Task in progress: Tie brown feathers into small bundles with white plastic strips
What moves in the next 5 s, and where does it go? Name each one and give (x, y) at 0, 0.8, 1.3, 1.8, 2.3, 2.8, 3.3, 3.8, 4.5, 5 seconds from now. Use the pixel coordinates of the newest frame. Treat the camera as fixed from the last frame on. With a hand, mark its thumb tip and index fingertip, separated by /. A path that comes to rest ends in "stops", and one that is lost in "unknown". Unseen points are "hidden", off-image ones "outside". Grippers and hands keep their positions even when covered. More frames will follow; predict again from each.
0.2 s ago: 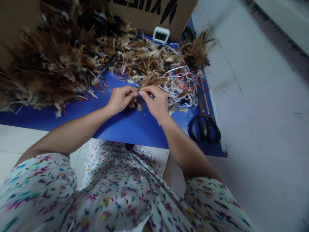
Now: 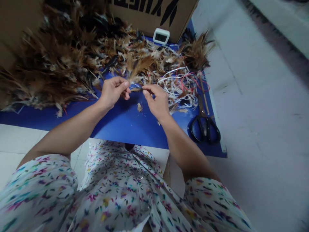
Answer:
small bundle of brown feathers: (136, 69) (125, 61) (133, 69) (134, 74) (143, 84) (147, 88) (150, 91) (151, 95) (151, 92) (128, 61)
small brown feather: (137, 89) (134, 89) (141, 81) (141, 83) hidden hidden hidden hidden hidden hidden
left hand: (133, 79)/(127, 87) (127, 75)/(122, 82) (136, 86)/(130, 90) (137, 88)/(133, 92) (141, 94)/(136, 97) (140, 95)/(136, 99) (141, 97)/(136, 101) (141, 99)/(136, 103) (140, 97)/(135, 101) (131, 75)/(122, 82)
right hand: (144, 90)/(140, 90) (144, 93)/(137, 89) (149, 87)/(144, 83) (149, 86)/(144, 83) (139, 91)/(138, 94) (144, 89)/(142, 94) (142, 90)/(143, 93) (141, 95)/(141, 97) (144, 94)/(143, 90) (153, 96)/(148, 94)

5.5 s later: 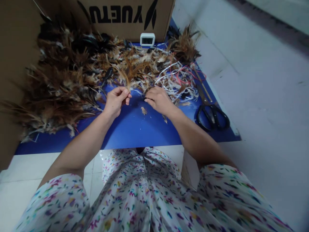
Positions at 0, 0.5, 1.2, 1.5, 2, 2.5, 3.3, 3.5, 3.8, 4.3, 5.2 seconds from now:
small bundle of brown feathers: (127, 75) (135, 85) (139, 89) (143, 91) (145, 90) (145, 90) (144, 88) (145, 88) (143, 85) (140, 82) (139, 85)
small dark feather: (144, 97) (148, 92) (149, 93) (153, 95) (155, 94) (155, 95) (153, 95) (159, 92) (155, 100) hidden hidden
thin brown feather: (165, 119) (165, 119) (165, 119) (165, 119) (165, 119) (165, 119) (165, 119) (165, 119) (165, 119) (158, 118) hidden
left hand: (133, 88)/(127, 93) (139, 95)/(134, 99) (141, 99)/(139, 102) (144, 100)/(140, 104) (144, 101)/(138, 104) (144, 102)/(140, 106) (142, 98)/(139, 102) (140, 96)/(138, 101) (139, 95)/(136, 99) stops
right hand: (144, 100)/(144, 102) (148, 91)/(154, 97) (143, 98)/(147, 96) (141, 98)/(142, 99) (143, 95)/(146, 98) (143, 97)/(145, 98) (141, 99)/(141, 96) (147, 97)/(146, 95) (158, 102)/(158, 103) (167, 119)/(166, 122) (136, 90)/(141, 89)

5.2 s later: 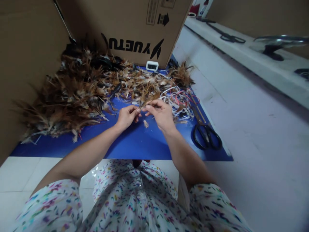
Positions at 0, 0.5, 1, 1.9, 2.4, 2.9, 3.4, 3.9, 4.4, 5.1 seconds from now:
small bundle of brown feathers: (146, 102) (147, 102) (149, 102) (144, 97) stops
white plastic strip: (172, 134) (172, 134) (172, 134) (172, 134) (172, 134) (184, 120) (178, 98) hidden hidden hidden
right hand: (144, 106)/(147, 105) (144, 108)/(144, 108) (143, 109)/(142, 109) (158, 96)/(157, 96) (178, 133)/(178, 132) (184, 123)/(185, 125) (181, 97)/(181, 96) (177, 115)/(177, 116) (178, 109)/(179, 109) (178, 105)/(180, 106)

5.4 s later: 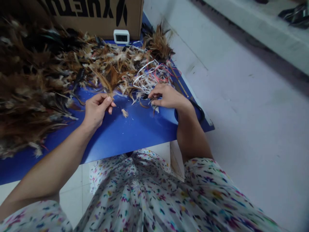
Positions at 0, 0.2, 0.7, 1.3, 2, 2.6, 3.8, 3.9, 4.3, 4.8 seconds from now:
small bundle of brown feathers: (109, 82) (109, 82) (110, 83) (110, 83) (111, 84) (109, 85) (124, 91) (124, 93) (133, 104) (123, 88)
white plastic strip: hidden hidden hidden (145, 95) (146, 94) (127, 101) (126, 103) (126, 103) (115, 98) (117, 102)
left hand: (114, 97)/(111, 101) (114, 97)/(110, 101) (114, 95)/(111, 101) (114, 97)/(111, 101) (117, 97)/(112, 103) (117, 99)/(113, 104) (119, 103)/(117, 107) (117, 104)/(116, 109) (121, 109)/(124, 110) (113, 101)/(114, 107)
right hand: (153, 102)/(149, 100) (152, 98)/(150, 99) (148, 97)/(148, 99) (147, 95)/(148, 97) (146, 85)/(155, 87) (130, 104)/(136, 103) (135, 103)/(135, 104) (134, 102)/(132, 106) (114, 90)/(111, 93) (124, 110)/(122, 109)

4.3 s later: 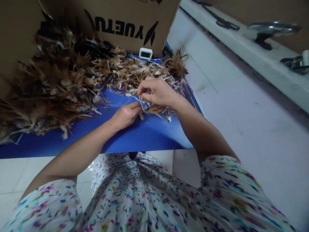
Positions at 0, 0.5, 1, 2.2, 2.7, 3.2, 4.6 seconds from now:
small bundle of brown feathers: (152, 109) (148, 94) (149, 107) (146, 97) (144, 95) stops
white plastic strip: (139, 101) (139, 105) (138, 100) (143, 116) stops
left hand: (141, 111)/(142, 113) (136, 103)/(136, 108) (139, 109)/(141, 113) (135, 104)/(136, 107) (137, 103)/(136, 106) (135, 103)/(136, 106) (140, 103)/(136, 100)
right hand: (141, 94)/(138, 96) (143, 112)/(141, 112) (143, 99)/(138, 101) (140, 109)/(137, 109) (139, 110)/(137, 110) (138, 103)/(136, 104) (138, 102)/(141, 103)

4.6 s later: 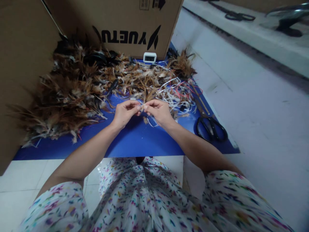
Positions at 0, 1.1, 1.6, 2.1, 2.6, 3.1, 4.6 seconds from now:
small bundle of brown feathers: (147, 99) (146, 100) (145, 102) (144, 103) (144, 111) (144, 112) (146, 115)
white plastic strip: (149, 120) (149, 121) (150, 122) (151, 123) (151, 122) (151, 123) (154, 124)
left hand: (143, 107)/(140, 105) (143, 108)/(141, 107) (143, 110)/(142, 111) (145, 111)/(140, 111) (146, 110)/(138, 108) (148, 115)/(136, 110) (148, 115)/(141, 113)
right hand: (141, 106)/(144, 107) (141, 107)/(144, 108) (143, 106)/(145, 107) (144, 108)/(146, 109) (145, 110)/(146, 111) stops

